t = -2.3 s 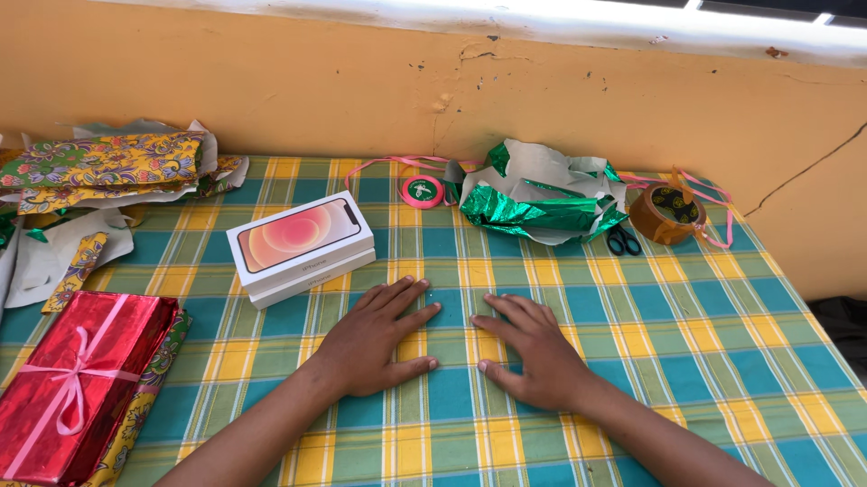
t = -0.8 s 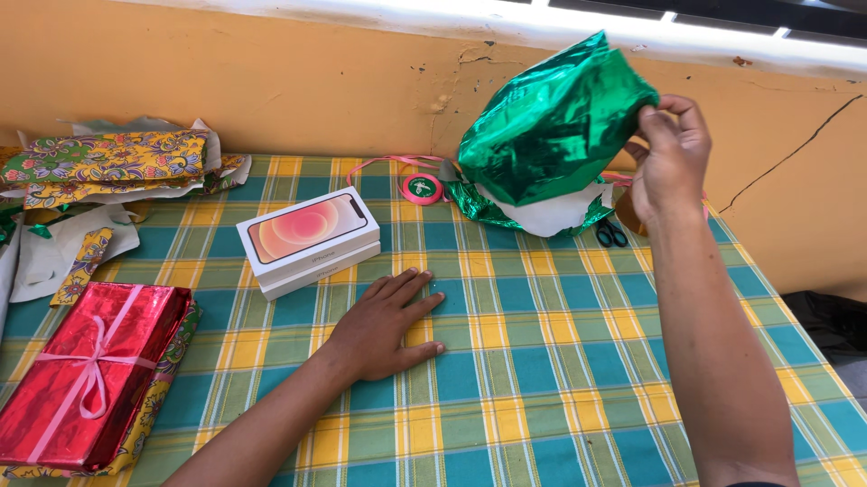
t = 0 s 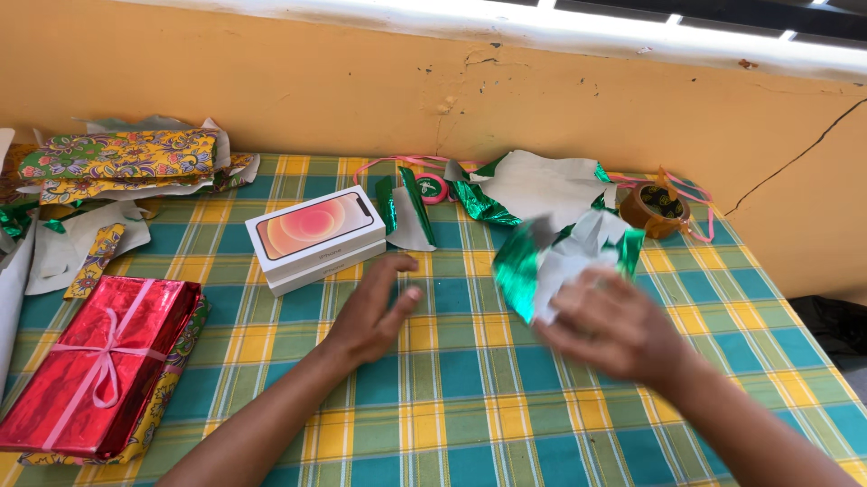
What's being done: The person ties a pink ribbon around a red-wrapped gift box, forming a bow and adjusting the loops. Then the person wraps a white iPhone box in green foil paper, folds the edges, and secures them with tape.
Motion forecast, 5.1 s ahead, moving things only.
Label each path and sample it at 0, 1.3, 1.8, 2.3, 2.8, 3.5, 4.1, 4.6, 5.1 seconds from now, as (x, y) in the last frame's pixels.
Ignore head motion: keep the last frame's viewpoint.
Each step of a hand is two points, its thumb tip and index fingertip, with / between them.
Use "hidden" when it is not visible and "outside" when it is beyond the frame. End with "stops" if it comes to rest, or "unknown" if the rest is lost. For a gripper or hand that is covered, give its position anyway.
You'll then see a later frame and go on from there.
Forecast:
green foil wrapping sheet with white back: (562, 268) (502, 379) (507, 380) (501, 385) (504, 392) (476, 392) (476, 389) (480, 422) (480, 423)
white iPhone box: (316, 231) (316, 231) (316, 231) (316, 231) (316, 231) (316, 231) (306, 234) (507, 316) (483, 369)
left hand: (413, 292)/(412, 268) (427, 460)/(421, 374) (438, 434)/(408, 390) (430, 436)/(462, 359) (404, 473)/(454, 356) (372, 446)/(415, 344) (319, 268)/(302, 207) (481, 381)/(475, 292) (470, 423)/(465, 356)
right hand: (556, 321)/(546, 321) (567, 438)/(539, 341) (569, 425)/(535, 358) (576, 393)/(530, 358) (589, 462)/(518, 371) (559, 474)/(494, 369) (555, 472)/(490, 367) (554, 464)/(493, 364) (558, 462)/(505, 333)

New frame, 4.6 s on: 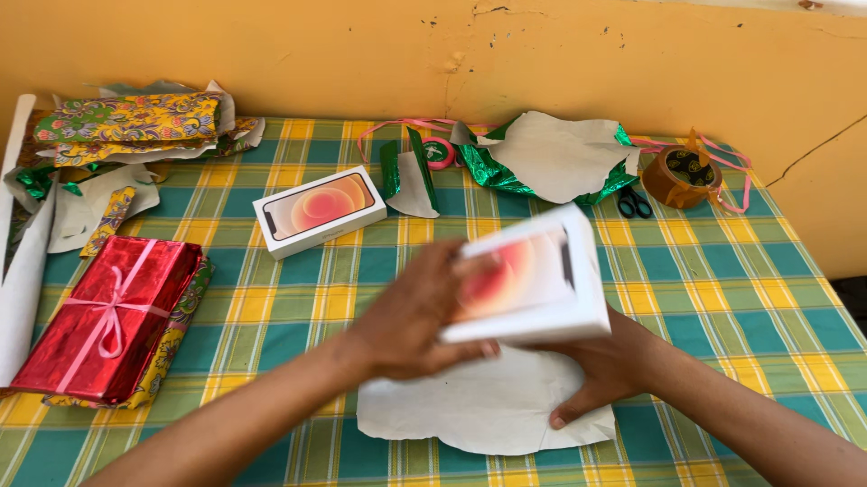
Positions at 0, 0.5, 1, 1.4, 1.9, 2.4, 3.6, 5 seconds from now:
green foil wrapping sheet with white back: (485, 390) (486, 390) (490, 389) (488, 381) (484, 380) (484, 380) (481, 342) (484, 342)
white iPhone box: (512, 284) (490, 337) (487, 342) (484, 335) (485, 331) (484, 336) (486, 333) (481, 320)
left hand: (485, 349)/(482, 258) (475, 389)/(473, 323) (470, 392)/(472, 332) (461, 385)/(467, 321) (447, 383)/(466, 324) (424, 393)/(440, 298) (423, 423)/(423, 403) (418, 359)/(437, 350)
right hand: (558, 435)/(503, 333) (565, 433)/(518, 303) (568, 384)/(551, 281) (556, 387)/(539, 280) (558, 381)/(548, 277) (556, 383)/(544, 291) (573, 403)/(574, 393) (550, 343)/(551, 328)

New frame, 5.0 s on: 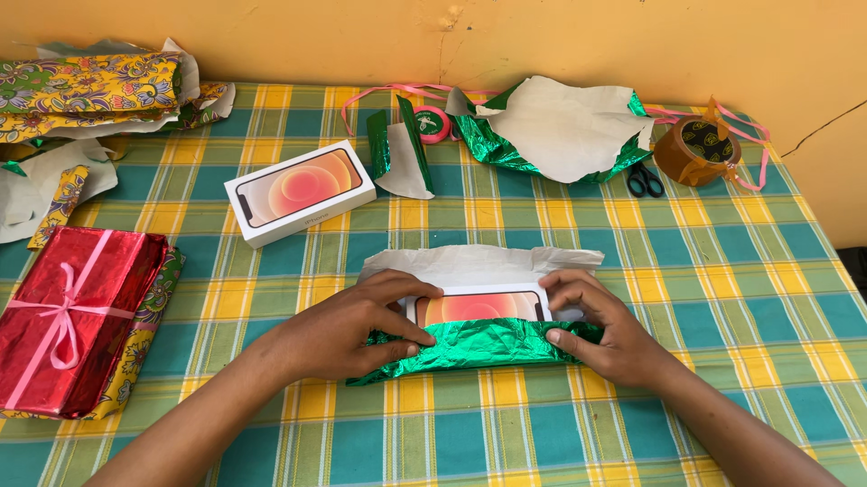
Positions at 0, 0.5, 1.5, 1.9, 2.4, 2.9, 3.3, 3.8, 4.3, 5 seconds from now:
green foil wrapping sheet with white back: (481, 335) (483, 337) (472, 330) (468, 330) (472, 332) (483, 337) (486, 340) (492, 346) stops
left hand: (410, 357)/(431, 347) (420, 360)/(421, 349) (466, 382)/(479, 356) (463, 377)/(477, 353) (464, 381)/(479, 355) (485, 379)/(480, 347) (483, 383)/(484, 347) (494, 401)/(479, 360) (487, 399)/(489, 354) (479, 374)/(481, 352)
right hand: (550, 335)/(551, 318) (552, 338)/(521, 321) (476, 262)/(479, 244) (493, 285)/(499, 281) (494, 298)/(495, 286) (499, 303)/(498, 284) (500, 297)/(499, 284) (500, 286)/(498, 278) (491, 265)/(489, 259) (494, 267)/(491, 261)

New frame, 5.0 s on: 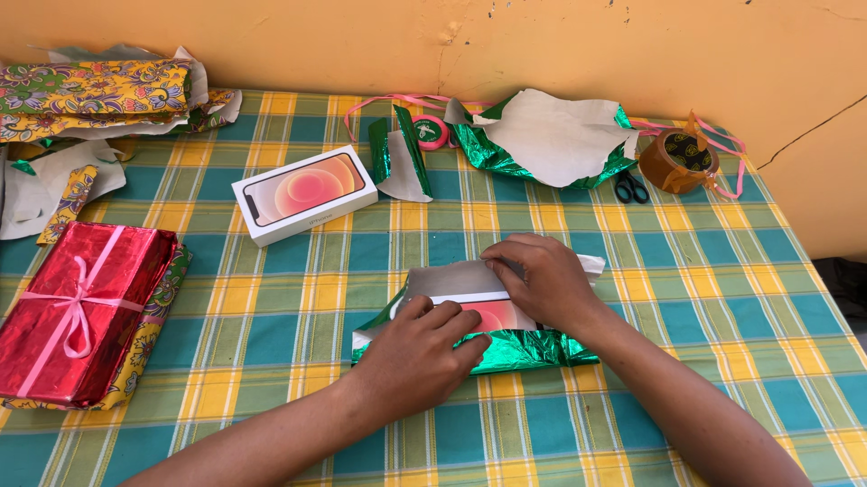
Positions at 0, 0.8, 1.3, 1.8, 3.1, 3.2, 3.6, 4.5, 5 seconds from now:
green foil wrapping sheet with white back: (493, 341) (489, 336) (491, 335) (490, 333) (494, 332) (488, 331) (482, 329) (467, 338) (467, 339)
left hand: (476, 365)/(477, 344) (458, 355)/(474, 339) (453, 353)/(474, 343) (453, 358)/(476, 339) (454, 358)/(480, 342) (455, 358)/(478, 342) (457, 353)/(476, 339) (361, 314)/(378, 307) (371, 319)/(386, 298)
right hand: (490, 264)/(488, 258) (511, 317)/(499, 302) (509, 324)/(503, 307) (560, 301)/(553, 286) (537, 364)/(527, 312) (511, 374)/(508, 323) (500, 341)/(494, 319) stops

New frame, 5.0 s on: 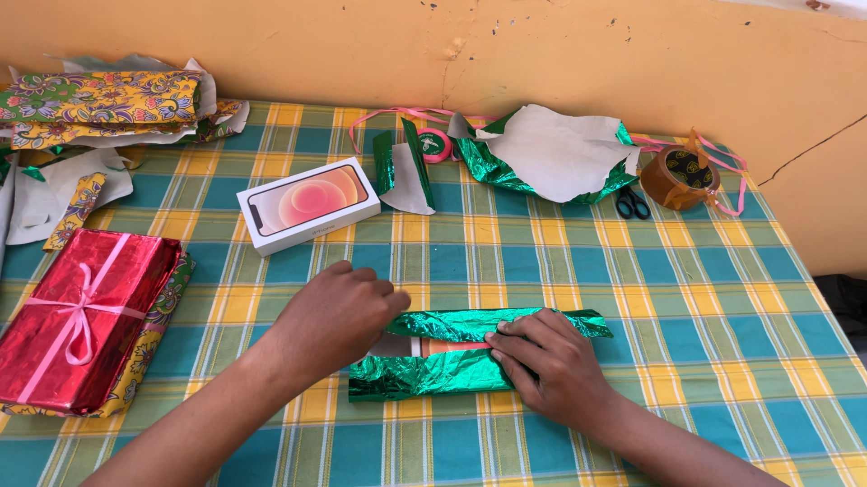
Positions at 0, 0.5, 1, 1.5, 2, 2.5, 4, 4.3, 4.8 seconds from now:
green foil wrapping sheet with white back: (467, 353) (467, 353) (468, 352) (476, 350) (480, 349) (479, 347) (486, 338) stops
left hand: (372, 330)/(387, 310) (361, 321)/(381, 307) (360, 322)/(372, 308) (463, 365)/(462, 339) (463, 361)/(465, 344) (463, 354)/(462, 343) (474, 352)/(473, 335) (473, 350)/(470, 335) (470, 349)/(466, 337)

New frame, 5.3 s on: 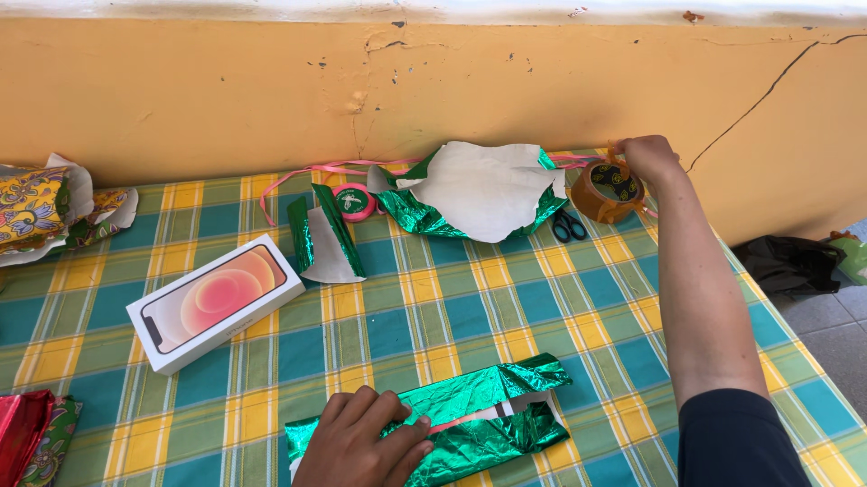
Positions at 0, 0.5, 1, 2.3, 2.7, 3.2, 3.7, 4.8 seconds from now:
green foil wrapping sheet with white back: (436, 423) (436, 422) (432, 425) (425, 454) stops
small piece of brown tape: (615, 153) (617, 153) (612, 148) outside (417, 481) (413, 486) outside (418, 483)
left hand: (426, 450)/(422, 430) (424, 449)/(421, 430) (424, 450)/(419, 432) (421, 466)/(421, 451) stops
right hand: (619, 146)/(616, 153) (619, 146)/(619, 147) (614, 136)/(613, 136) (448, 474)/(447, 450) (445, 465)/(442, 443) (445, 467)/(440, 442) (448, 461)/(439, 445) (448, 442)/(442, 409)

